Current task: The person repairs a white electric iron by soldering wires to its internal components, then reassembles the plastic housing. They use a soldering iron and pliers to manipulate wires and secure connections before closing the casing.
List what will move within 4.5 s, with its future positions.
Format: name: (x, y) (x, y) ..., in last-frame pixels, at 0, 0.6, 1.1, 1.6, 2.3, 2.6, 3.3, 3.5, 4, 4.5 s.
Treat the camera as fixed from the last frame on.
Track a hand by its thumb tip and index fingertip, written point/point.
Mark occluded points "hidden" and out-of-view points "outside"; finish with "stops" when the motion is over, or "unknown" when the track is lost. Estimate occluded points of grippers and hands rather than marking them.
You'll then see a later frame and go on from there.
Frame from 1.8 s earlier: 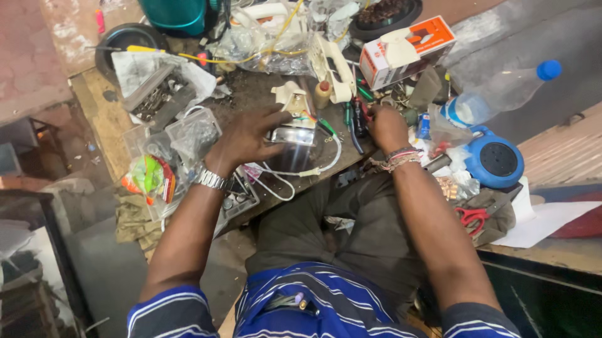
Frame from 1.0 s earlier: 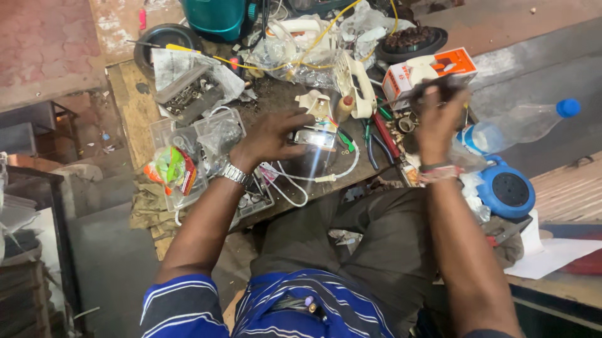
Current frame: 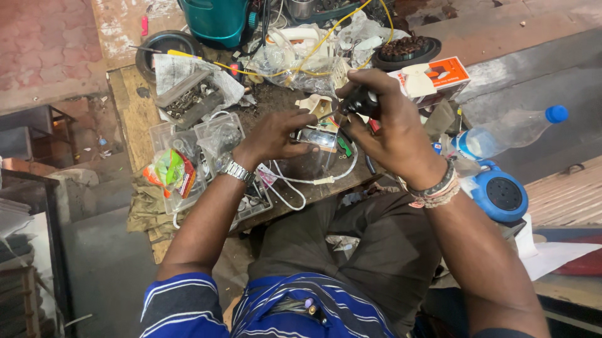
black-handled screwdriver: (354, 102) (348, 103) (335, 109) (337, 112) (334, 116) (353, 110) (356, 123) (351, 130) (361, 131) (361, 136)
left hand: (314, 151)/(314, 121) (312, 151)/(314, 122) (312, 153)/(313, 123) (309, 153)/(313, 123) (309, 149)/(311, 120) (308, 147)/(306, 117) (312, 148)/(307, 110) (315, 146)/(311, 103) (315, 150)/(312, 102) (315, 155)/(318, 104)
right hand: (346, 118)/(357, 74) (342, 121)/(346, 78) (332, 126)/(323, 84) (335, 126)/(325, 91) (332, 132)/(330, 91) (346, 122)/(357, 87) (351, 130)/(367, 109) (345, 139)/(360, 125) (355, 138)/(374, 127) (357, 146)/(373, 130)

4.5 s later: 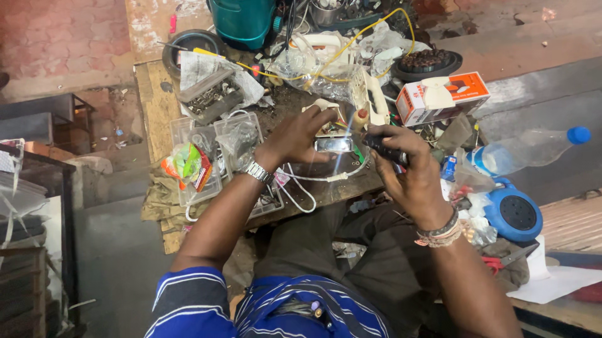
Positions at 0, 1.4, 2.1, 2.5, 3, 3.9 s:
black-handled screwdriver: (379, 145) (391, 137) (375, 139) (375, 130) (370, 127) (410, 141)
left hand: (329, 160)/(335, 111) (334, 156)/(336, 114) (333, 159)/(338, 120) (334, 164)/(340, 124) (334, 165)/(344, 129) (334, 158)/(337, 124)
right hand: (373, 155)/(393, 140) (386, 144)/(410, 132) (361, 148)/(369, 135) (362, 142)/(367, 134) (362, 141)/(367, 130) (401, 147)/(434, 126)

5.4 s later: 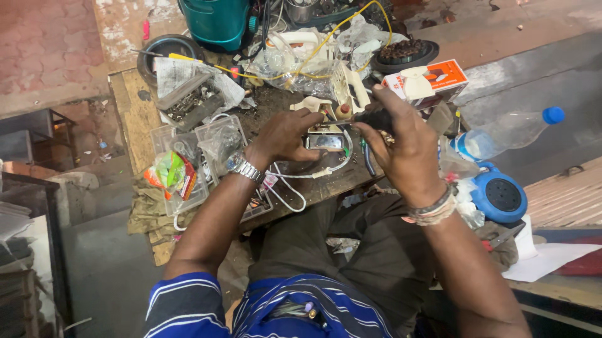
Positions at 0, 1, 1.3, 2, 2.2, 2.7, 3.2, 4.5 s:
black-handled screwdriver: (371, 119) (359, 115) (368, 112) (368, 119) (366, 119) (364, 121) (355, 127) (376, 123)
right hand: (359, 128)/(382, 88) (346, 126)/(371, 93) (358, 121)/(379, 82) (353, 125)/(371, 97) (351, 126)/(373, 95) (349, 128)/(370, 96) (341, 129)/(361, 100) (364, 129)/(387, 98)

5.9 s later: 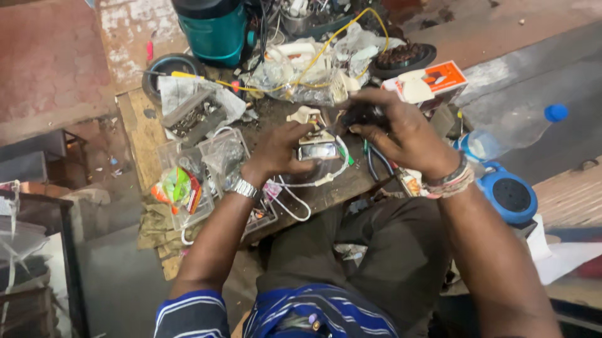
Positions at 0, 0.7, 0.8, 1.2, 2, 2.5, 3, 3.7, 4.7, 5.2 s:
black-handled screwdriver: (359, 115) (374, 123) (374, 124) (370, 123) (364, 123) (346, 126) (349, 125) (344, 131) (362, 147) (384, 141)
left hand: (315, 162)/(312, 125) (316, 162)/(315, 127) (316, 163)/(313, 129) (319, 162)/(314, 129) (318, 162)/(313, 127) (316, 161)/(313, 130) (313, 162)/(312, 128) (313, 162)/(312, 128) (320, 174)/(324, 138) (318, 171)/(322, 134)
right hand: (357, 127)/(358, 94) (365, 133)/(385, 100) (364, 133)/(381, 101) (359, 131)/(376, 101) (352, 131)/(367, 98) (335, 131)/(347, 96) (339, 133)/(349, 103) (333, 134)/(347, 103) (354, 155)/(370, 125) (377, 149)/(397, 122)

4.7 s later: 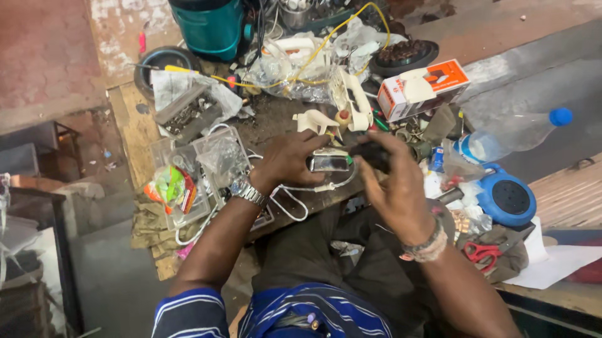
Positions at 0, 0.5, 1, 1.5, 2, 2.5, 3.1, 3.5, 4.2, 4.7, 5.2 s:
black-handled screwdriver: (368, 153) (391, 148) (381, 146) (379, 144) (379, 142) (372, 143) (360, 138) (361, 135) (355, 132) (355, 137) (350, 137)
left hand: (323, 177)/(327, 141) (321, 174)/(325, 137) (321, 172)/(322, 136) (320, 173)/(322, 136) (320, 171)/(320, 135) (321, 169)/(319, 136) (316, 169)/(316, 134) (319, 171)/(319, 136) (319, 168)/(318, 135) stops
right hand: (359, 161)/(377, 131) (382, 155)/(405, 129) (375, 152)/(391, 130) (373, 152)/(383, 132) (374, 150)/(385, 131) (368, 153)/(373, 132) (353, 149)/(359, 126) (360, 149)/(360, 134) (358, 148)/(350, 135) (349, 142)/(356, 122) (344, 142)/(357, 118)

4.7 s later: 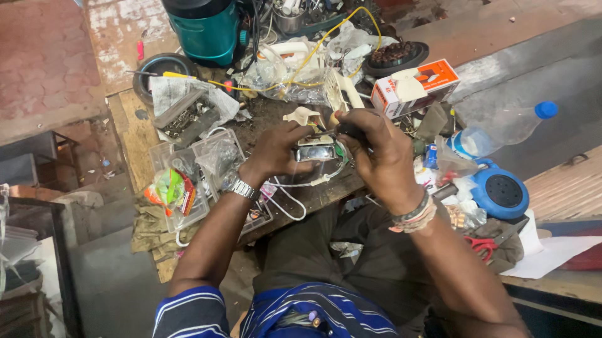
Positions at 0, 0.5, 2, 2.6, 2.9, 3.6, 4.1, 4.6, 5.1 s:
black-handled screwdriver: (348, 131) (343, 131) (363, 134) (346, 136) (347, 128) (348, 122) (349, 125) (345, 126) (344, 134)
right hand: (342, 136)/(348, 115) (337, 136)/(349, 111) (354, 138)/(369, 111) (344, 144)/(345, 118) (342, 137)/(344, 110) (346, 135)/(343, 110) (343, 135)/(360, 111) (342, 138)/(337, 115) (338, 140)/(339, 120)

